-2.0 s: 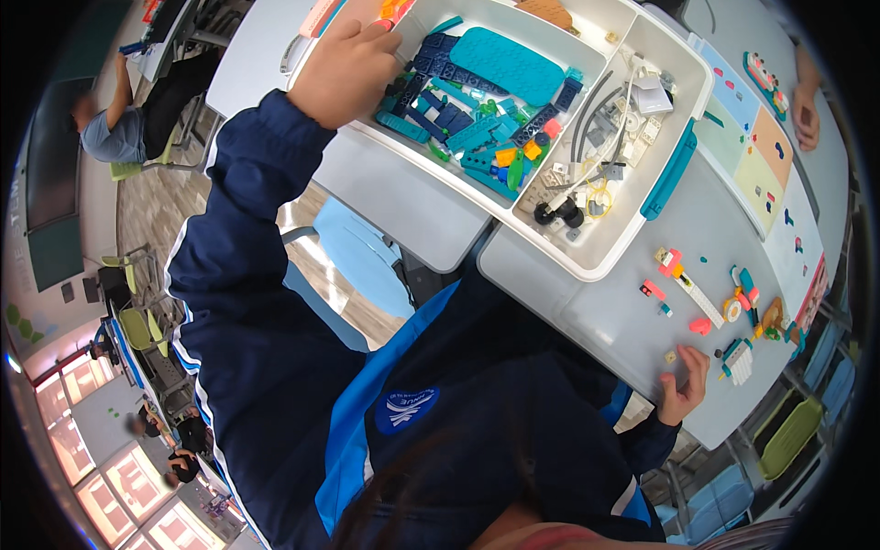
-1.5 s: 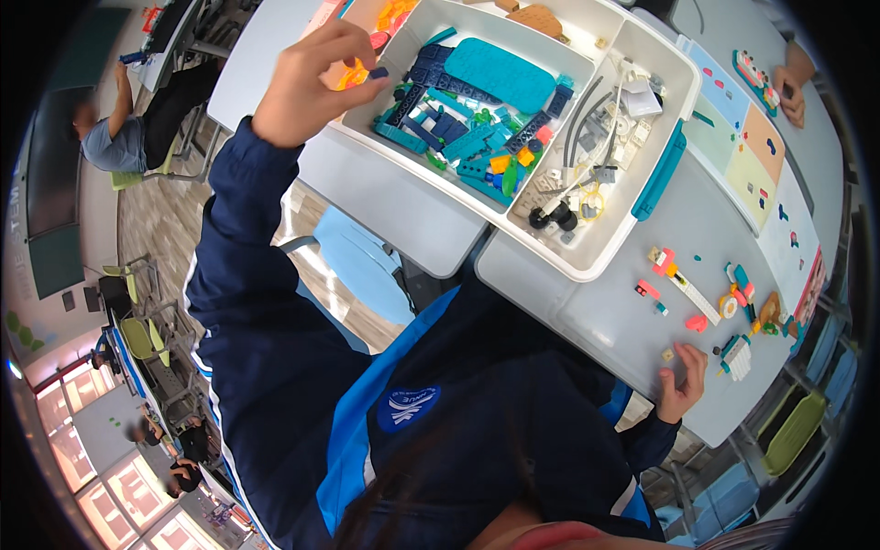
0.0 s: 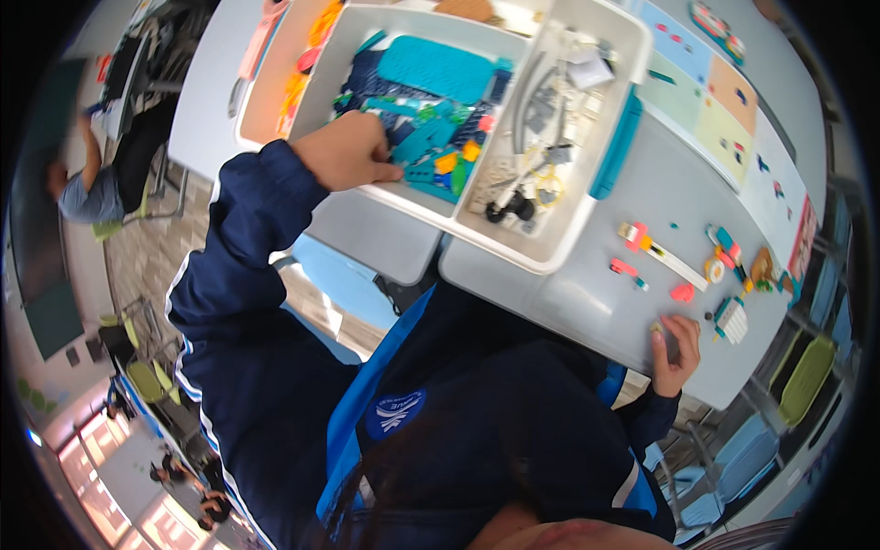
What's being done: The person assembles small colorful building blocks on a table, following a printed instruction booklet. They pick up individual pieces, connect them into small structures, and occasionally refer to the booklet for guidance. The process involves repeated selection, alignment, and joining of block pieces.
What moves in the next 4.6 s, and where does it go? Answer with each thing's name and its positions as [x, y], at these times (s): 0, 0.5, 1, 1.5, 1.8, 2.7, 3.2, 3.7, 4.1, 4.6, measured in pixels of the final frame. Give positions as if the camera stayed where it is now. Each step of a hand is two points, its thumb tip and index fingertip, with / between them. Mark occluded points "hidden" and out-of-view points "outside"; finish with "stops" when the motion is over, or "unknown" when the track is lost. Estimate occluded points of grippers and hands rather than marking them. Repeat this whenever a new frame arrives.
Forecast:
small dark blue brick: hidden hidden hidden [631, 337] [628, 321] [637, 316] [642, 315] [645, 317] [644, 317] [651, 325]
small dark blue brick: hidden hidden hidden [689, 353] [671, 329] [660, 335] stops
left hand: [394, 172]/[376, 166] [381, 158]/[367, 148] [588, 406]/[610, 389] [628, 349]/[651, 315] [625, 327]/[636, 303] [628, 322]/[643, 308] [632, 324]/[649, 305] [635, 320]/[644, 308] [634, 322]/[647, 308] [622, 333]/[655, 316]
right hand: [654, 335]/[664, 321] [648, 325]/[658, 313] [622, 395]/[637, 395] [672, 350]/[686, 343] [663, 328]/[673, 320] [644, 336]/[659, 320] [647, 338]/[662, 319] stops

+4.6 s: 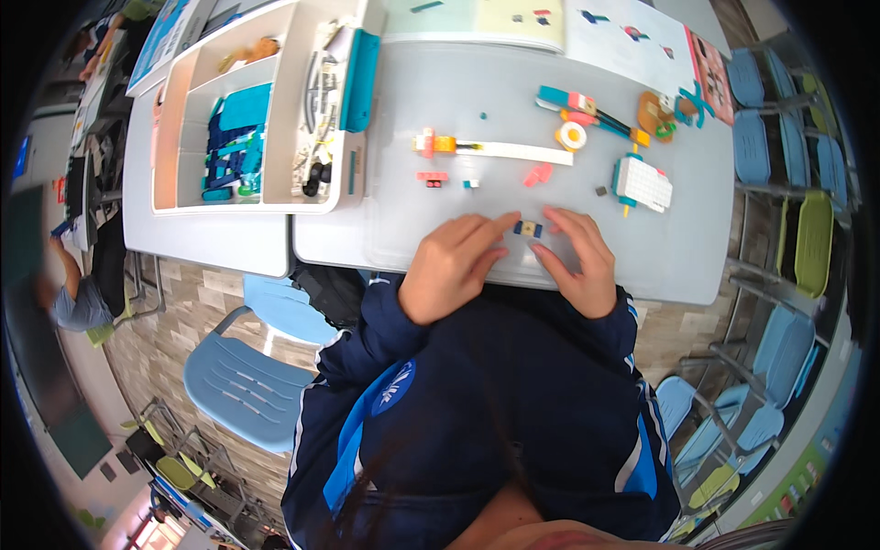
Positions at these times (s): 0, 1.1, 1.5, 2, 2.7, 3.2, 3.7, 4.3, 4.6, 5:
long white plate: hidden hidden hidden [305, 56] [300, 74] [304, 109] hidden hidden hidden hidden
short white plate: hidden hidden hidden hidden hidden hidden hidden hidden [295, 122] [377, 234]
left hand: [497, 253]/[515, 216] [330, 120]/[331, 114] [351, 102]/[351, 104] [285, 104]/[292, 102] [263, 128]/[276, 122] [304, 139]/[293, 147] [326, 102]/[325, 97] [323, 121]/[330, 103] [287, 154]/[292, 143] [351, 267]/[330, 248]
right hand: [543, 248]/[549, 216] [637, 266]/[634, 261] [623, 261]/[621, 259] [623, 261]/[615, 263] [618, 255]/[613, 259] [628, 260]/[619, 259] [634, 261]/[626, 259] [635, 261]/[631, 260] [633, 262]/[629, 261] [620, 272]/[622, 253]

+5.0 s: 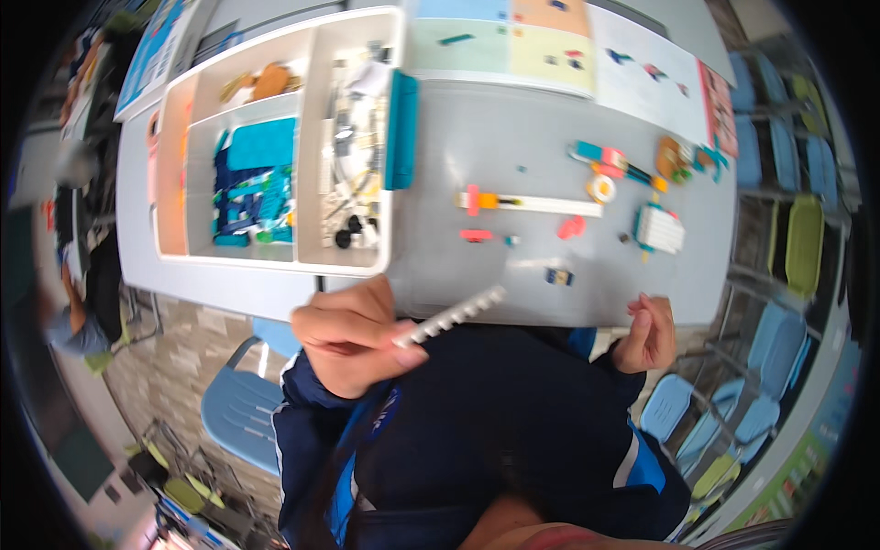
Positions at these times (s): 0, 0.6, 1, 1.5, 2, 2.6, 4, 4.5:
small tan square plate: [560, 276] [560, 276] [560, 276] [562, 271] [563, 266] [573, 292] [566, 302] hidden
short white plate: [451, 316] [594, 278] [574, 251] [566, 252] [589, 246] [590, 275] [592, 293] [608, 250]
left hand: [427, 347]/[407, 334] [547, 326]/[547, 302] [541, 291]/[543, 270] [554, 279]/[548, 258] [557, 284]/[563, 259] [564, 296]/[576, 278] [524, 324]/[515, 286] [191, 248]/[185, 241]
right hand: [637, 310]/[639, 294] [605, 283]/[602, 266] [585, 241]/[579, 220] [572, 244]/[567, 226] [599, 240]/[597, 215] [608, 263]/[603, 236] [578, 303]/[575, 288] [598, 260]/[604, 250]

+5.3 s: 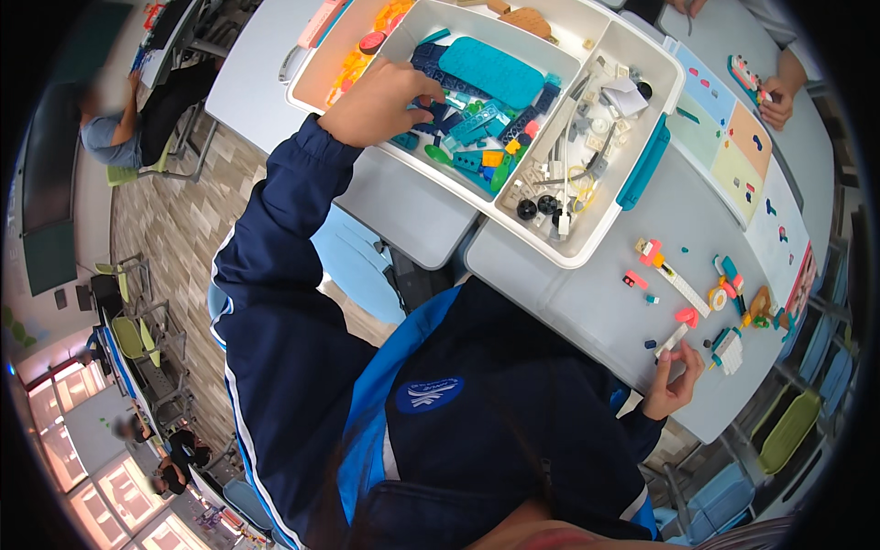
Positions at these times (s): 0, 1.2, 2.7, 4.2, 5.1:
large teal rounded plate: [491, 70] [471, 53] [477, 67] stops
left hand: [423, 113]/[437, 99] [472, 95]/[494, 95] [380, 137]/[393, 130] [400, 85]/[436, 62] [420, 106]/[425, 92]

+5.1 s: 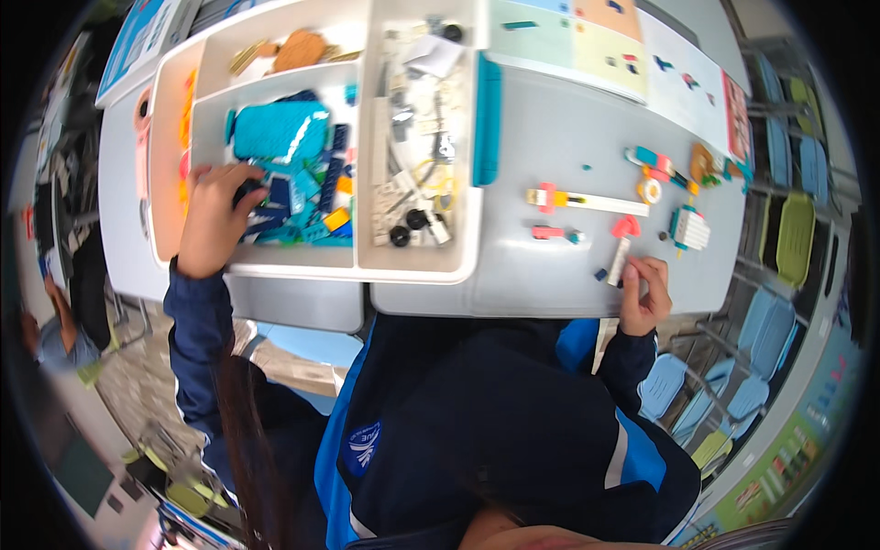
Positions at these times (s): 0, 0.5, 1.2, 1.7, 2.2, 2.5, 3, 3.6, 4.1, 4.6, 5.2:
dark blue rectangular brick: [247, 191] [239, 186] [595, 282] [602, 282] [600, 275] stops
left hand: [260, 192]/[257, 177] [225, 204]/[243, 164] [592, 292]/[602, 270] [597, 292]/[605, 274] [596, 278]/[607, 266] [596, 278]/[606, 266] [596, 279]/[604, 266] [588, 275]/[606, 266] [589, 274]/[607, 269] [583, 275]/[605, 267] [574, 284]/[585, 269]
right hand: [630, 270]/[632, 260] [624, 276]/[630, 266] [633, 286]/[640, 276] [613, 293]/[627, 266] [615, 281]/[618, 274] [613, 283]/[616, 275] [609, 284]/[615, 273] [607, 283]/[616, 266] [604, 287]/[611, 277] [609, 283]/[613, 277] [601, 285]/[609, 279]

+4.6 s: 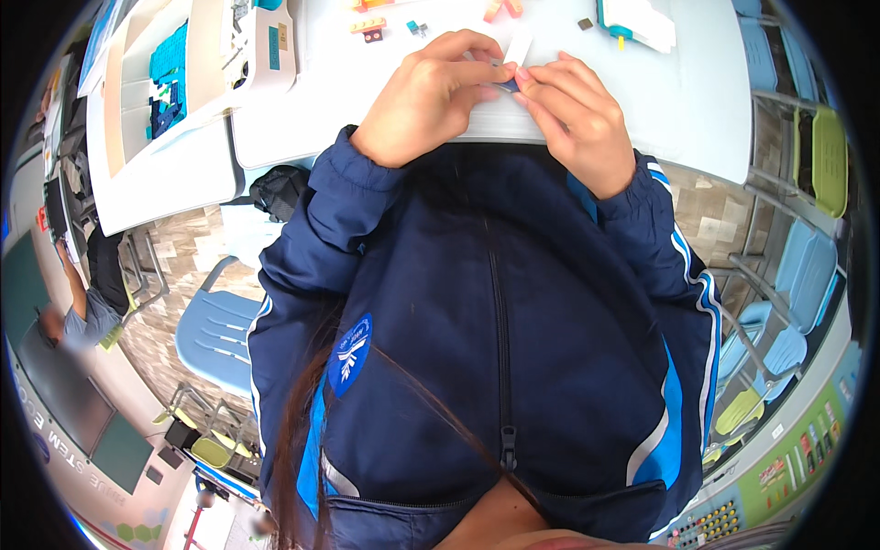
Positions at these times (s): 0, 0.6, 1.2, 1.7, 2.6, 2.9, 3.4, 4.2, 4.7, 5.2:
short white plate: [517, 51] [501, 49] [484, 48] [489, 49] [468, 72] [416, 65] [327, 57] [373, 44] [400, 39] [432, 19]
dark blue rectangular brick: [507, 84] [491, 80] [484, 83] [478, 95] [471, 107] [438, 105] [374, 101] [418, 85] [433, 87] [459, 72]
small teal and gray piece: [417, 27] [417, 27] [417, 27] [417, 27] [417, 27] [417, 27] [423, 42] [420, 61] [434, 61] [468, 50]
left hand: [483, 90]/[506, 70] [465, 99]/[466, 71] [474, 83]/[463, 91] [466, 87]/[459, 88] [466, 116]/[471, 91] [428, 118]/[425, 94] [351, 124]/[370, 83] [368, 81]/[432, 59] [384, 66]/[448, 62] [410, 48]/[472, 50]
right hand: [524, 95]/[521, 80] [506, 93]/[508, 78] [509, 100]/[500, 83] [508, 115]/[507, 104] [498, 130]/[480, 102] [479, 109]/[458, 75] [455, 49]/[436, 39] [454, 61]/[438, 39] [470, 69]/[454, 48] [505, 60]/[488, 45]

